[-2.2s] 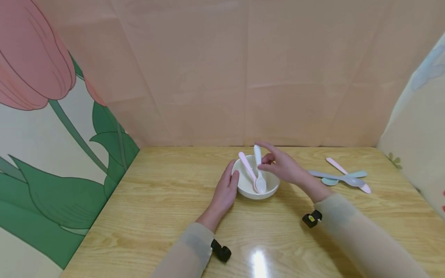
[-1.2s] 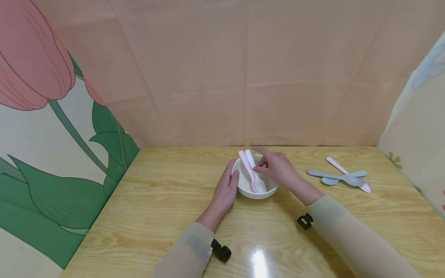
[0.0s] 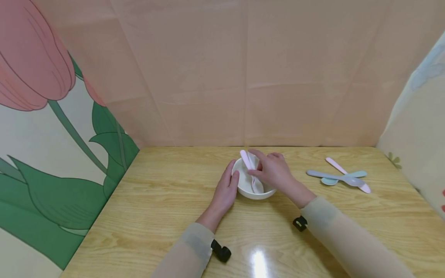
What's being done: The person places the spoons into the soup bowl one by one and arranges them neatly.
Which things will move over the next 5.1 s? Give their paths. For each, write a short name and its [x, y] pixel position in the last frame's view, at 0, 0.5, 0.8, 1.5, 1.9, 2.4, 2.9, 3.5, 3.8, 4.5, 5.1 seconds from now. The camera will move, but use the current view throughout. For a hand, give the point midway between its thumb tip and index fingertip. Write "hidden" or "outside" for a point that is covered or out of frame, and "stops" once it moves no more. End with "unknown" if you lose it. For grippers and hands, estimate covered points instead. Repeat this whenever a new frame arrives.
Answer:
right hand: [257, 162] [258, 161] [258, 160] [262, 158] [263, 159] [264, 157] [279, 154] [304, 154] [315, 154] [332, 154] [337, 166]

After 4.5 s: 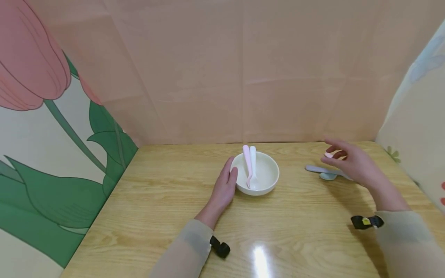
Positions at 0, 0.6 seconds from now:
right hand: [331, 149] [336, 162]

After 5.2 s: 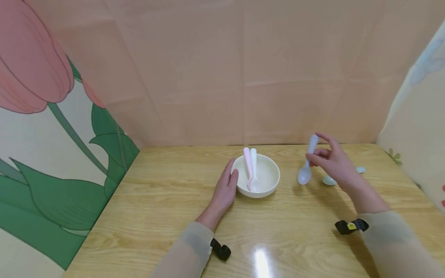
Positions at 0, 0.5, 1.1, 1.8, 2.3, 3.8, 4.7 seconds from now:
lavender-gray spoon: [309, 160] [294, 154] [276, 154] [265, 162] [262, 165] [258, 171] [257, 172]
right hand: [320, 142] [306, 137] [288, 136] [275, 144] [271, 149] [268, 155] [270, 156]

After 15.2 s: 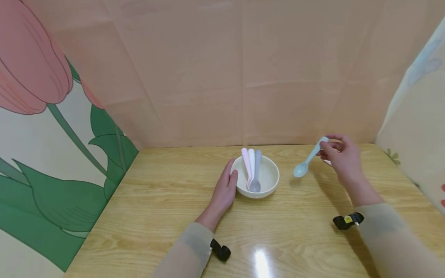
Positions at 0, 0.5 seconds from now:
light teal spoon: [311, 157] [299, 154]
right hand: [332, 139] [318, 136]

